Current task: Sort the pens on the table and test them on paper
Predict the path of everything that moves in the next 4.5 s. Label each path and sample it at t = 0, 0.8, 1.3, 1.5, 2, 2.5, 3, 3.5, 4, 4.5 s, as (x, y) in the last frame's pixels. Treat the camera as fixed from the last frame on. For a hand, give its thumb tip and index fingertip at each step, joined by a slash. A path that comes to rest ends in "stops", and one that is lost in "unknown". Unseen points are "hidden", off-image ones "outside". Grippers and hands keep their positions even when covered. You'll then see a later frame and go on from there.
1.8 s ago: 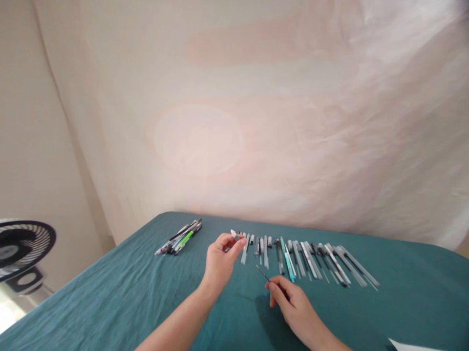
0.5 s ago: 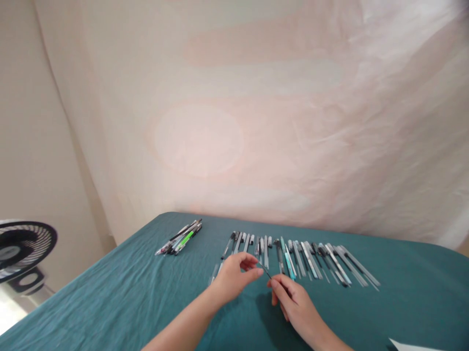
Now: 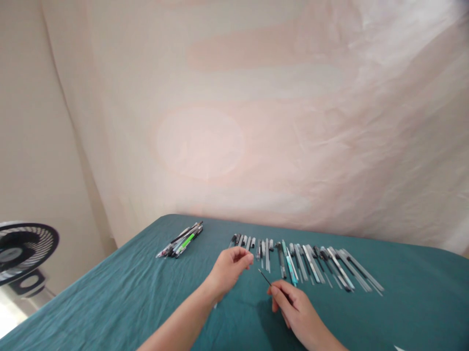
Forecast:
blue pen barrel: (286, 297) (286, 299) (286, 299) (286, 299) (286, 299) (283, 296) (282, 305) (282, 305) (280, 294) (256, 293)
thin ink refill: (265, 278) (265, 278) (265, 279) (263, 279) (264, 279) (270, 273) (253, 271) (232, 302) hidden hidden
left hand: (252, 257)/(253, 264) (224, 280)/(228, 280) (229, 269)/(229, 269) (231, 275)/(229, 272) (236, 275)/(232, 272) (258, 278)/(255, 275) (249, 255)/(249, 260) (238, 275)/(238, 269) (275, 304)/(274, 292) (256, 292)/(257, 278)
right hand: (274, 287)/(270, 298) (274, 288)/(270, 299) (273, 289)/(271, 301) (272, 290)/(269, 300) (273, 290)/(272, 303) (277, 283)/(273, 295) (275, 283)/(267, 292) (274, 285)/(268, 296) (280, 281)/(275, 270) (276, 282)/(273, 276)

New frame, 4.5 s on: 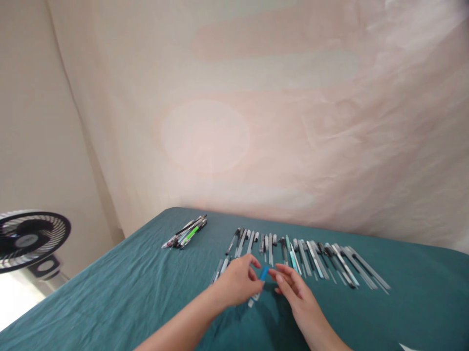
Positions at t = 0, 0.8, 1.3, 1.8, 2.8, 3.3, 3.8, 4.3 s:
blue pen barrel: (259, 285) (248, 272) (243, 267) (243, 276) stops
green pen barrel: (191, 234) (191, 234) (191, 234) (191, 234) (191, 234) (197, 231) (201, 234) (209, 228)
left hand: (259, 284)/(260, 270) (246, 277)/(246, 269) (239, 272)/(238, 263) (241, 274)/(240, 267) (197, 234)/(194, 221) (192, 238)/(196, 229) (201, 240)/(198, 237) (207, 230)/(208, 230)
right hand: (279, 275)/(276, 269) (277, 278)/(273, 277) stops

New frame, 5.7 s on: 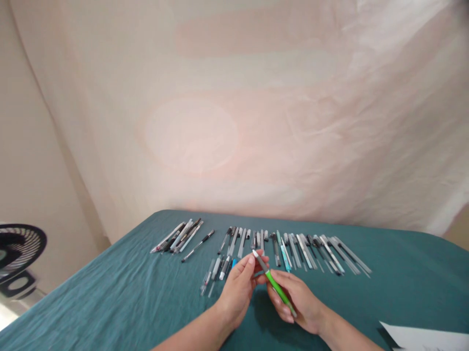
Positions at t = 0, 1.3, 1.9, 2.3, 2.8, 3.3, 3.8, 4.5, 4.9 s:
green pen barrel: (280, 292) (267, 276) (266, 275) (265, 277) (266, 278) (266, 279) (273, 287) (275, 296) (280, 300)
gray pen grip with white tip: (260, 261) (257, 264) (256, 264) (256, 266) (256, 266) (256, 266) (255, 261) (250, 255) (239, 244)
left hand: (253, 257)/(263, 253) (252, 257)/(259, 258) (254, 258)/(258, 260) (254, 258)/(258, 261) (253, 258)/(255, 265) (254, 259)/(256, 264) (259, 263)/(262, 259) (250, 255)/(252, 251) (241, 244)/(242, 241)
right hand: (271, 269)/(268, 289) (265, 278)/(266, 288) (265, 276)/(265, 284) (264, 279)/(264, 288) (263, 278)/(263, 285) (262, 280)/(264, 286) (267, 271)/(263, 286) stops

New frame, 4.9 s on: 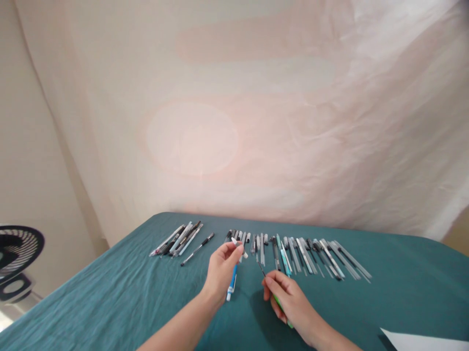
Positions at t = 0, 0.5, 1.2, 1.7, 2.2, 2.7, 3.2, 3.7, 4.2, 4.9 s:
gray pen grip with white tip: (240, 248) (245, 264) (241, 265) hidden hidden hidden hidden hidden hidden hidden
thin ink refill: (264, 274) (264, 274) (264, 273) (263, 273) (260, 270) (261, 271) (261, 271) (261, 271) (263, 271) (245, 282)
left hand: (242, 248)/(243, 245) (245, 274)/(246, 262) (244, 271)/(246, 261) (258, 265)/(259, 268) (252, 256)/(253, 261) (242, 273)/(243, 276) (242, 274)/(242, 273) (243, 274)/(249, 275) (261, 271)/(264, 270) (248, 264)/(249, 264)

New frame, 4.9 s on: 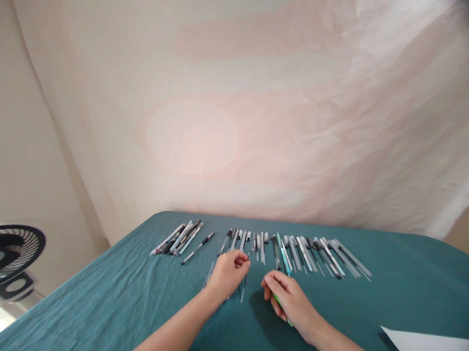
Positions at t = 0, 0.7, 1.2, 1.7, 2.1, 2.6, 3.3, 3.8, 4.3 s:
green pen barrel: (281, 305) (280, 300) (272, 287) (270, 283) (253, 273) (253, 268) (248, 267) (242, 279) (242, 279)
thin ink refill: (245, 281) (233, 299) stops
left hand: (248, 263)/(249, 262) (245, 276)/(248, 270) (259, 280)/(261, 281) (272, 289)/(267, 270) (253, 278)/(253, 265) (251, 280)/(252, 277) (251, 277)/(248, 276) (212, 241)/(213, 235) (206, 243)/(205, 242)
right hand: (268, 276)/(264, 289) (271, 280)/(262, 278) (275, 271)/(270, 256) (274, 270)/(269, 254) (273, 272)/(269, 258) (271, 274)/(266, 263) (271, 275)/(265, 266) (271, 275)/(265, 269) (270, 274)/(265, 270)

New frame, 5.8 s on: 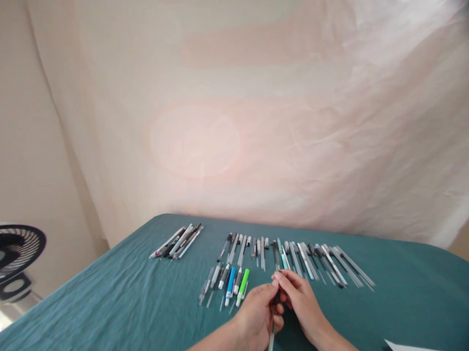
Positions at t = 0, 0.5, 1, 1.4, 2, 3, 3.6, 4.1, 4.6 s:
clear pen with black grip: (274, 314) (266, 316) (268, 317) (262, 317) (231, 269) (241, 278) (268, 288) (273, 291) (278, 298)
clear and black pen cap: (277, 276) (275, 276) (276, 274) (276, 274) (258, 274) hidden hidden hidden hidden
left hand: (276, 279)/(281, 291) (276, 279)/(276, 292) (273, 276)/(285, 299) (267, 281)/(276, 283) (233, 243)/(239, 239) (243, 251)/(248, 249) (256, 261)/(263, 260) (260, 266)/(268, 264) (261, 269)/(266, 267)
right hand: (276, 274)/(274, 284) (274, 275)/(274, 290) (280, 270)/(275, 278) (280, 269)/(278, 267) (250, 276)/(253, 273) (254, 279)/(253, 276) (269, 290)/(263, 310) (271, 293)/(272, 305) (276, 285)/(272, 302)

